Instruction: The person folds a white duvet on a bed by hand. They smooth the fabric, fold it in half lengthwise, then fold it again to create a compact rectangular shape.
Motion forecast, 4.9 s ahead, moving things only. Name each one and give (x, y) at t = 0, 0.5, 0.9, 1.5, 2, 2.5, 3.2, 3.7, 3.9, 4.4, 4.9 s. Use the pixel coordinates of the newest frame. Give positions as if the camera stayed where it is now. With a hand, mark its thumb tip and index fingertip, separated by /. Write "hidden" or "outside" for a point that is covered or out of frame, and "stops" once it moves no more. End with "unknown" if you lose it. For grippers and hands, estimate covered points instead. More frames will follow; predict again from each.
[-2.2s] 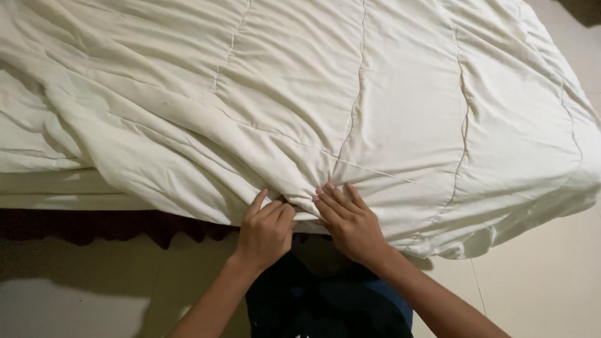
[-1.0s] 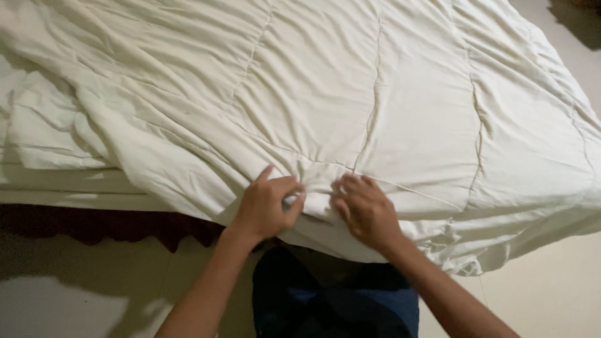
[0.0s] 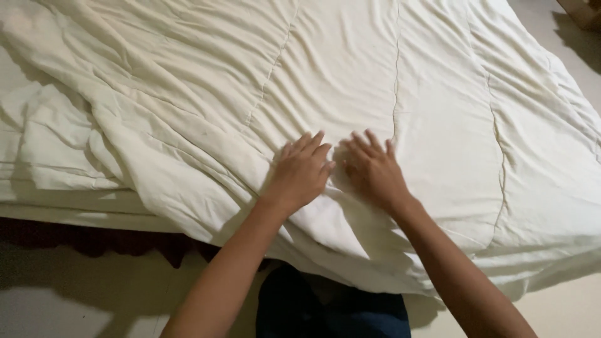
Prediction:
white quilted duvet: (315, 122) (315, 105) (291, 107) (185, 85) (171, 26) (176, 24) (156, 38) (165, 19) (163, 17) (145, 26) (105, 78)
left hand: (330, 164)/(325, 154) (315, 152)/(298, 123) (278, 140)/(258, 115) (176, 142)/(154, 117) (169, 142)/(144, 113) (155, 112)/(147, 87) (129, 121)/(122, 96) (138, 96)/(140, 72) (138, 94)/(139, 73) (133, 95)/(134, 72) (100, 118)/(107, 98)
right hand: (345, 168)/(345, 151) (354, 150)/(365, 123) (287, 151)/(296, 121) (196, 145)/(208, 117) (193, 138)/(205, 110) (167, 125)/(173, 103) (171, 123)/(184, 101) (147, 103)/(165, 83) (141, 99)/(160, 78) (143, 101)/(161, 80) (121, 138)/(131, 115)

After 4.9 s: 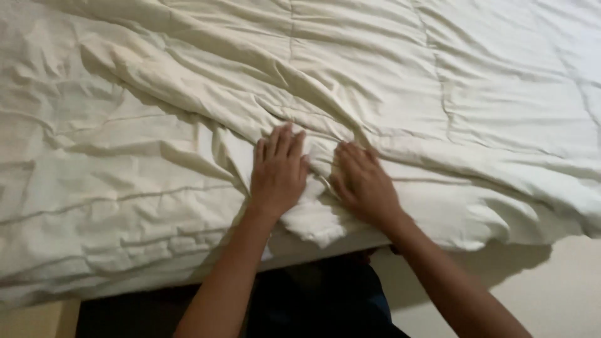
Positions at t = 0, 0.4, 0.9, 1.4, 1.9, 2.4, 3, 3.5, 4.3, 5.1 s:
white quilted duvet: (300, 108) (299, 124) (296, 118) (298, 140) (302, 134) (307, 136) (313, 130) (319, 124) (331, 115) (312, 131)
left hand: (305, 155)/(299, 130) (293, 208)/(294, 191) (296, 208)/(300, 168) (275, 276)/(286, 250) (319, 212)/(324, 165) (310, 219)/(309, 201) (319, 225)/(313, 218) (356, 202)/(353, 190) (409, 223)/(407, 176) (322, 202)/(316, 176)
right hand: (333, 170)/(338, 143) (335, 241)/(328, 212) (335, 194)/(330, 161) (338, 281)/(320, 248) (328, 215)/(345, 170) (335, 225)/(331, 205) (361, 237)/(354, 208) (403, 198)/(399, 184) (398, 233)/(411, 172) (358, 229)/(363, 189)

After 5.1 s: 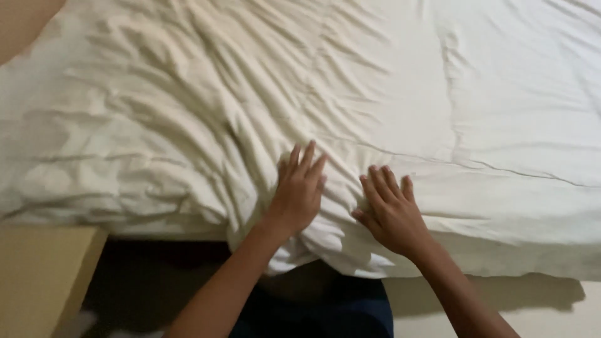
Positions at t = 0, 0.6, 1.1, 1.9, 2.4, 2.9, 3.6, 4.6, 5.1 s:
white quilted duvet: (324, 117) (282, 117) (274, 119) (251, 122) (249, 132) (248, 133) (263, 124) (287, 111) (290, 111)
left hand: (324, 182)/(323, 159) (247, 174)/(256, 137) (236, 182)/(241, 175) (203, 189)/(206, 180) (149, 237)/(148, 230) (223, 205)/(214, 167) (240, 189)/(236, 157) (278, 164)/(261, 130) (301, 143)/(288, 112)
right hand: (354, 214)/(364, 178) (280, 199)/(287, 171) (278, 213)/(271, 189) (215, 213)/(214, 188) (176, 254)/(174, 239) (232, 212)/(243, 166) (254, 200)/(273, 158) (298, 163)/(321, 132) (312, 143)/(332, 118)

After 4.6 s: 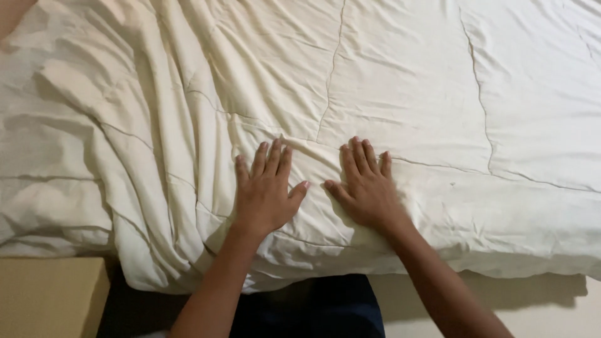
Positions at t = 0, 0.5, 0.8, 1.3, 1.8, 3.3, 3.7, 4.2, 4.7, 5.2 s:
white quilted duvet: (315, 122) (315, 120) (315, 122) (317, 120) (322, 130) (319, 131) (322, 127) (325, 131) (328, 131) (333, 125)
left hand: (307, 181)/(286, 143) (328, 155)/(312, 121) (326, 156)/(316, 128) (319, 161)/(314, 134) (332, 207)/(321, 167) (317, 198)/(321, 181) (353, 205)/(351, 160) (349, 192)/(350, 175) (348, 195)/(347, 181) (382, 210)/(381, 173)
right hand: (328, 179)/(349, 143) (341, 155)/(360, 126) (342, 157)/(361, 128) (345, 161)/(360, 132) (349, 213)/(366, 171) (363, 202)/(359, 181) (373, 209)/(390, 164) (385, 196)/(382, 175) (385, 198)/(379, 178) (419, 207)/(432, 165)

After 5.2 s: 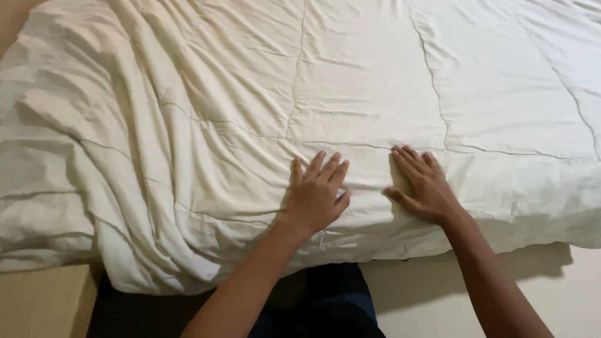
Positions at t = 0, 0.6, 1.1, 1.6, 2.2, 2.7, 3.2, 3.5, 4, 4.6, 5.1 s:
white quilted duvet: (296, 122) (300, 127) (297, 126) (286, 122) (281, 123) (275, 127) (256, 132) (246, 133) (248, 136) (249, 136) (237, 128)
left hand: (348, 195)/(344, 161) (349, 183)/(345, 182) (340, 173)/(336, 154) (320, 166)/(304, 136) (309, 170)/(290, 138) (262, 174)/(241, 145) (223, 183)/(200, 156) (226, 217)/(213, 178) (226, 228)/(217, 189) (226, 222)/(221, 201) (196, 195)/(168, 166)
right hand: (383, 189)/(391, 150) (389, 182)/(386, 163) (381, 177)/(379, 161) (338, 170)/(347, 140) (319, 174)/(329, 141) (283, 178)/(295, 145) (240, 191)/(250, 154) (231, 232)/(230, 181) (235, 230)/(224, 199) (241, 223)/(227, 208) (212, 197)/(208, 163)

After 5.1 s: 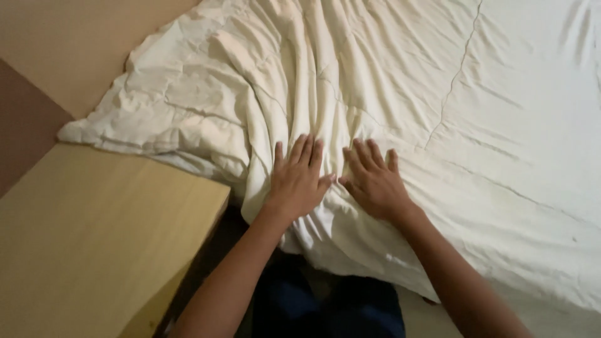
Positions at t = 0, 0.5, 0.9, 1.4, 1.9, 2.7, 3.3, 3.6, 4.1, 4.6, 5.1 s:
white quilted duvet: (394, 127) (392, 93) (370, 47) (309, 33) (285, 38) (319, 45) (360, 57) (356, 59) (364, 72) (366, 78) (362, 70)
left hand: (333, 172)/(318, 137) (328, 149)/(307, 120) (289, 135)/(257, 113) (262, 140)/(226, 124) (237, 151)/(197, 131) (254, 121)/(258, 94) (299, 102)/(311, 86) (294, 97)/(303, 89) (308, 103)/(321, 86) (288, 101)/(296, 87) (272, 99)/(278, 87)
right hand: (340, 179)/(347, 147) (339, 152)/(340, 121) (308, 124)/(294, 90) (245, 127)/(226, 105) (229, 128)/(211, 108) (287, 121)/(299, 92) (316, 106)/(336, 88) (314, 110)/(331, 90) (321, 113)/(333, 93) (313, 111)/(321, 97) (305, 109)/(312, 95)

